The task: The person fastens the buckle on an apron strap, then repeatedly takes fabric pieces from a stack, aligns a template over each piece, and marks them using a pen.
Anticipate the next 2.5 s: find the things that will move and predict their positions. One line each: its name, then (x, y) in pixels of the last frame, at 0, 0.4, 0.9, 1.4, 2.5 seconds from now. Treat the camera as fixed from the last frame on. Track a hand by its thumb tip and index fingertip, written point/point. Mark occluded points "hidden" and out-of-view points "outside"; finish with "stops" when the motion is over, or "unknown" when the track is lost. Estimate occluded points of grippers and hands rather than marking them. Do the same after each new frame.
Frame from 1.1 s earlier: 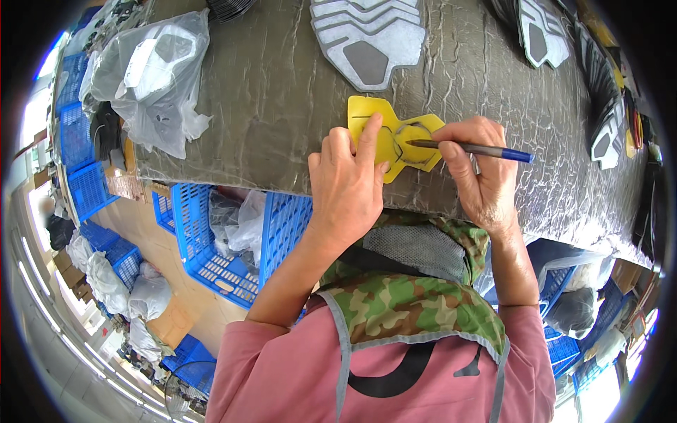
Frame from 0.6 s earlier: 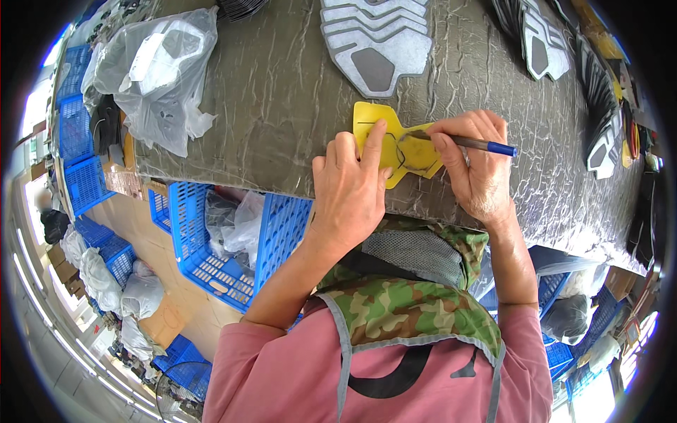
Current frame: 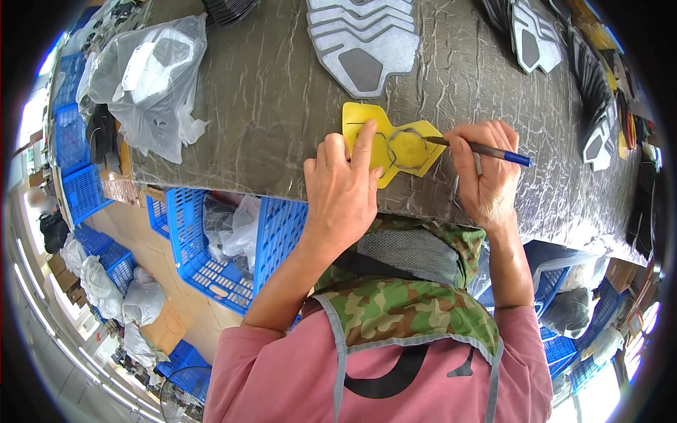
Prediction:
yellow template: (389, 145) (389, 143) (389, 144) (327, 124) (358, 144)
grey pen with blue end: (481, 149) (477, 176) (466, 176) (438, 124) (408, 34)
grey fabric piece with dark panels: hidden hidden hidden (397, 149) (372, 66)
left hand: (373, 173)/(371, 124) (371, 172)/(369, 123) (373, 172)/(369, 124) (295, 148)/(285, 118) (322, 156)/(323, 137)
right hand: (452, 138)/(455, 137) (443, 167)/(448, 164) (437, 167)/(440, 164) (430, 155)/(448, 130) (403, 75)/(420, 39)

